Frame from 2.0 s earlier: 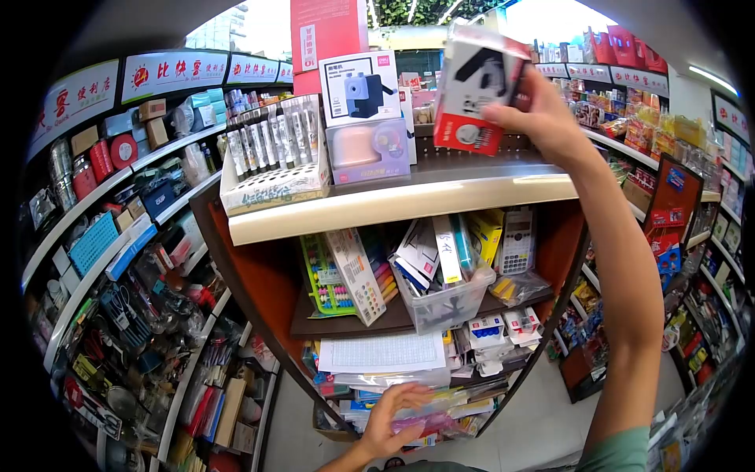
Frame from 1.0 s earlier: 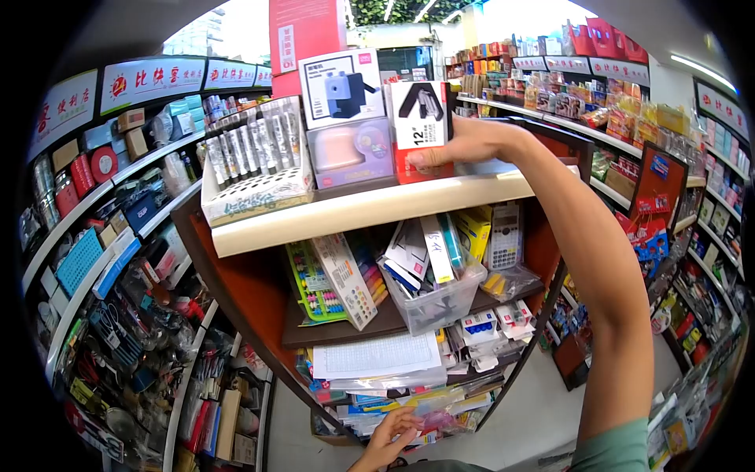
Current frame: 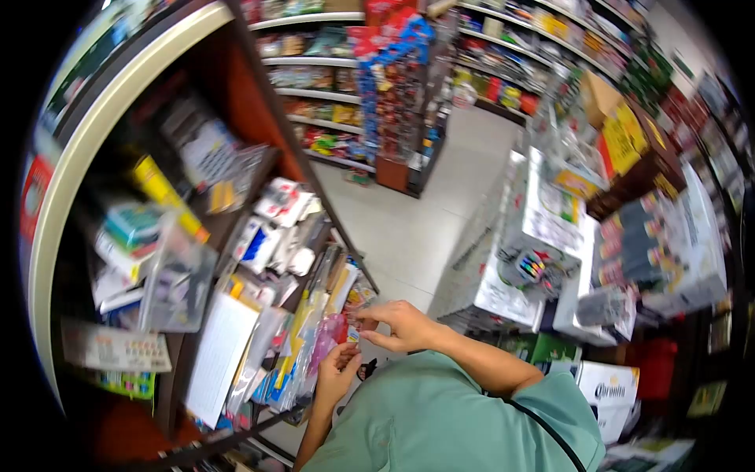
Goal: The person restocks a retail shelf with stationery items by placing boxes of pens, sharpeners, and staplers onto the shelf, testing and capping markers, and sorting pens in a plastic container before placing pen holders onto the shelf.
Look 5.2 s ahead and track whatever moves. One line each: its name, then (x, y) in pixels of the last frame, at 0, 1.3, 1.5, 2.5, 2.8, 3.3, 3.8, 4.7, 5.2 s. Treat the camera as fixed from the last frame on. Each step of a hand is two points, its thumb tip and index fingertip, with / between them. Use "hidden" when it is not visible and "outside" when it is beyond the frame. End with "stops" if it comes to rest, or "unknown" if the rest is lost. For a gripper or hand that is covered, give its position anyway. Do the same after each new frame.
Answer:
white and blue pencil sharpener box: hidden (638, 310) (638, 310) (633, 326) (670, 302) (496, 198) (302, 236) (259, 276) (117, 41)
left hand: (359, 358)/(355, 344) (405, 332)/(404, 325) (418, 325)/(417, 319) (464, 317)/(463, 311) (458, 308)/(456, 301) (415, 210)/(440, 209) (307, 303)/(281, 238) (262, 328)/(207, 250) unknown
right hand: (367, 336)/(357, 318) (525, 258)/(534, 248) (561, 268)/(572, 263) (618, 336)/(647, 341) (659, 319)/(681, 310) (521, 251)/(535, 158) (397, 231)/(373, 61) (321, 282)/(262, 207) (164, 83)/outside

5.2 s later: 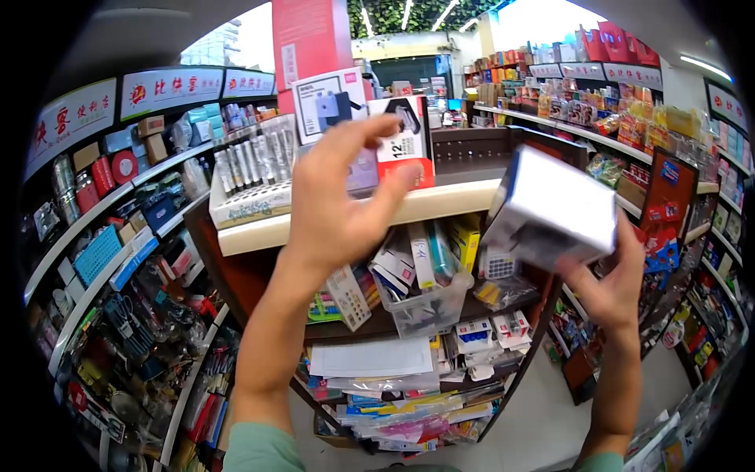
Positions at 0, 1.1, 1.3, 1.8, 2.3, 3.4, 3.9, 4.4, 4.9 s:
white and blue pencil sharpener box: (330, 104) (330, 108) (326, 105) (317, 98) (311, 83) (330, 107) (327, 108) (326, 108) (334, 115)
white and blue pencil sharpener box: (552, 210) (407, 1) outside outside (348, 45) (329, 66) (313, 74) stops
left hand: (410, 170)/(393, 126) (311, 107)/(307, 85) (306, 109)/(307, 81) (291, 104)/(289, 75) (289, 86)/(289, 59) (317, 103)/(299, 70) (296, 102)/(283, 76) (225, 158)/(221, 108) (197, 192)/(195, 147)
right hand: (562, 261)/(587, 202) (432, 22)/(445, 18) (395, 4)/outside (388, 11)/(402, 9) (363, 64)/(377, 42) (360, 55)/(357, 66) (365, 46)/(378, 58) (324, 71)/(327, 56) (319, 100)/(325, 81)

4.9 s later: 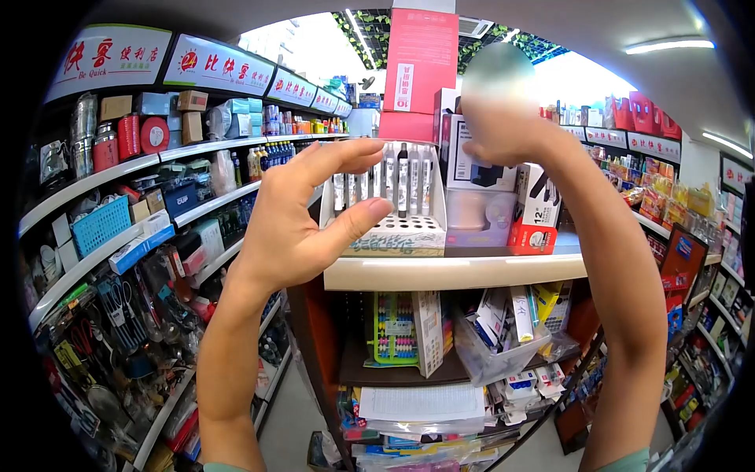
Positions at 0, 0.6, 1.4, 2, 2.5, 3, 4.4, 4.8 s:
white and blue pencil sharpener box: (481, 163) (473, 68) (477, 152) (478, 148) (478, 148) (478, 148) hidden hidden
left hand: (373, 209)/(377, 146) (462, 99)/(428, 66) (458, 152)/(442, 115) (448, 139)/(420, 91) outside outside outside outside
right hand: (478, 144)/(478, 124) (511, 59)/(495, 44) (547, 229)/(545, 184) (561, 223)/(584, 175) (505, 468)/(508, 458) outside outside unknown

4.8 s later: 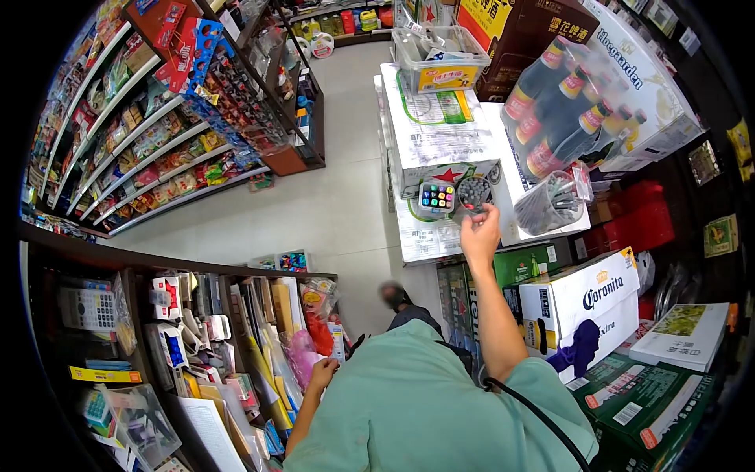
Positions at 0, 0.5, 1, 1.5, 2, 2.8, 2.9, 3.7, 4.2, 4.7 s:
white marker with black ends: hidden hidden hidden hidden hidden hidden hidden (304, 266) (271, 305) (343, 283)
red pen: hidden hidden hidden hidden hidden hidden hidden (308, 286) (275, 306) (326, 313)
black marker cap: hidden hidden hidden hidden hidden hidden hidden (340, 262) (312, 308) (320, 320)
left hand: (336, 360)/(337, 363) (336, 362)/(335, 363) (338, 363)/(337, 362) (339, 359)/(339, 360) (341, 365)/(342, 367) (339, 361)/(340, 363) (342, 367)/(342, 369) (313, 303)/(314, 270) (289, 308)/(305, 288) (331, 324)/(336, 321)
right hand: (467, 218)/(485, 204) (472, 227)/(486, 210) (572, 211)/(577, 210) (563, 211)/(572, 209) (571, 206)/(577, 202) (462, 199)/(461, 193) (467, 196)/(466, 191) (351, 264)/(350, 254) (319, 311)/(315, 302) (331, 290)/(331, 299)

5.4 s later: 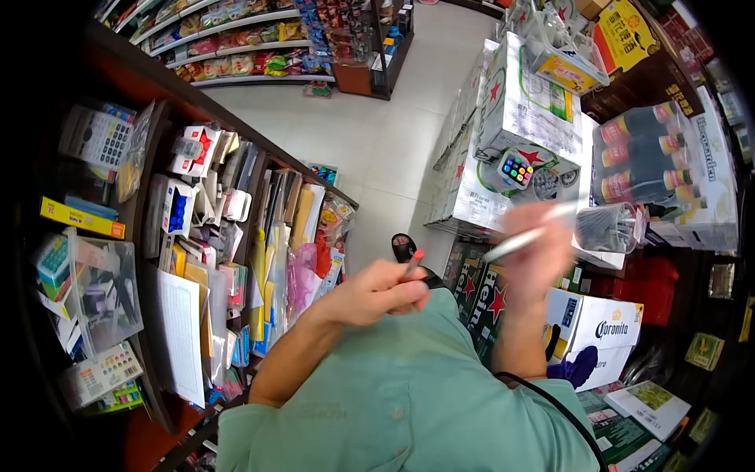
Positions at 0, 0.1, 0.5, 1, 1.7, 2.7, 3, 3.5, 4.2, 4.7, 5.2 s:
white marker with black ends: (525, 237) (633, 211) (515, 186) (505, 233) (502, 236) (445, 227) (438, 226) (443, 218) (438, 225) (448, 236) (433, 222)
red pen: (414, 262) (368, 251) (361, 222) hidden hidden (376, 251) (377, 251) (373, 254) (354, 245) (362, 264) (335, 264)
black marker cap: (379, 255) (379, 258) (378, 225) (357, 242) (366, 241) (391, 248) (391, 246) (387, 250) (368, 243) (377, 259) (327, 247)
left hand: (423, 288)/(419, 307) (380, 263)/(382, 275) (376, 234)/(384, 242) (359, 248)/(367, 258) (365, 248)/(372, 257) (380, 260)/(385, 248) (383, 260)/(387, 247) (382, 263)/(383, 250) (371, 255)/(379, 254) (380, 260)/(390, 249) (390, 259)/(345, 246)
right hand: (554, 206)/(538, 224) (602, 177)/(585, 192) (535, 176)/(519, 181) (488, 223)/(489, 223) (490, 227)/(493, 225) (428, 231)/(439, 227) (418, 228)/(430, 227) (443, 199)/(445, 216) (435, 202)/(443, 224) (446, 229)/(451, 229) (442, 204)/(438, 218)

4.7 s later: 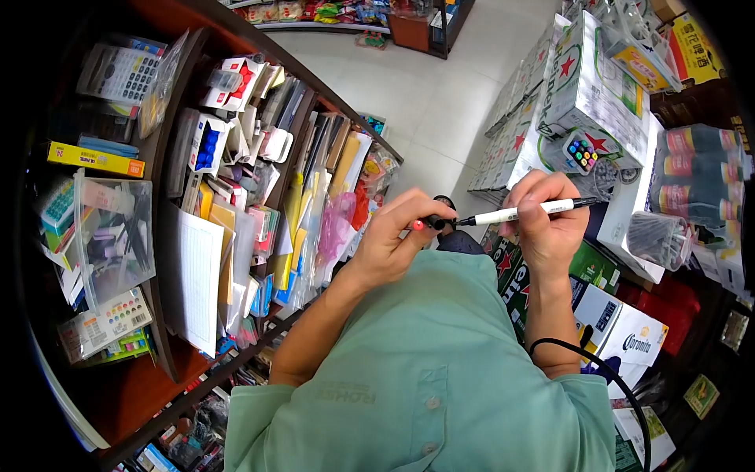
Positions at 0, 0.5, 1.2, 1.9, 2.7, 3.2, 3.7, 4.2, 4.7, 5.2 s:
white marker with black ends: (525, 211) (504, 192) (515, 209) (483, 208) (361, 218) (309, 214) (301, 208) (360, 169) (462, 159) (526, 169)
red pen: (416, 225) (387, 221) (412, 218) (451, 232) (324, 218) (259, 212) (277, 223) (364, 180) (454, 167) (515, 175)
black marker cap: (434, 222) (380, 200) (408, 205) (435, 217) (379, 223) (345, 227) (343, 202) (397, 181) (492, 176) (547, 186)
left hand: (437, 224)/(450, 213) (451, 224)/(403, 202) (430, 212)/(408, 203) (433, 228)/(425, 217) (351, 198)/(356, 195) (268, 205)/(292, 203) (262, 215)/(280, 205) (327, 159)/(355, 147) (429, 146)/(465, 143) (495, 153)/(521, 158)
right hand: (526, 203)/(528, 204) (518, 172)/(509, 188) (500, 205)/(514, 202) (451, 215)/(462, 211) (368, 231)/(373, 222) (352, 218)/(345, 214) (345, 204)/(333, 190) (390, 188)/(388, 167) (483, 172)/(481, 157) (543, 185)/(541, 171)

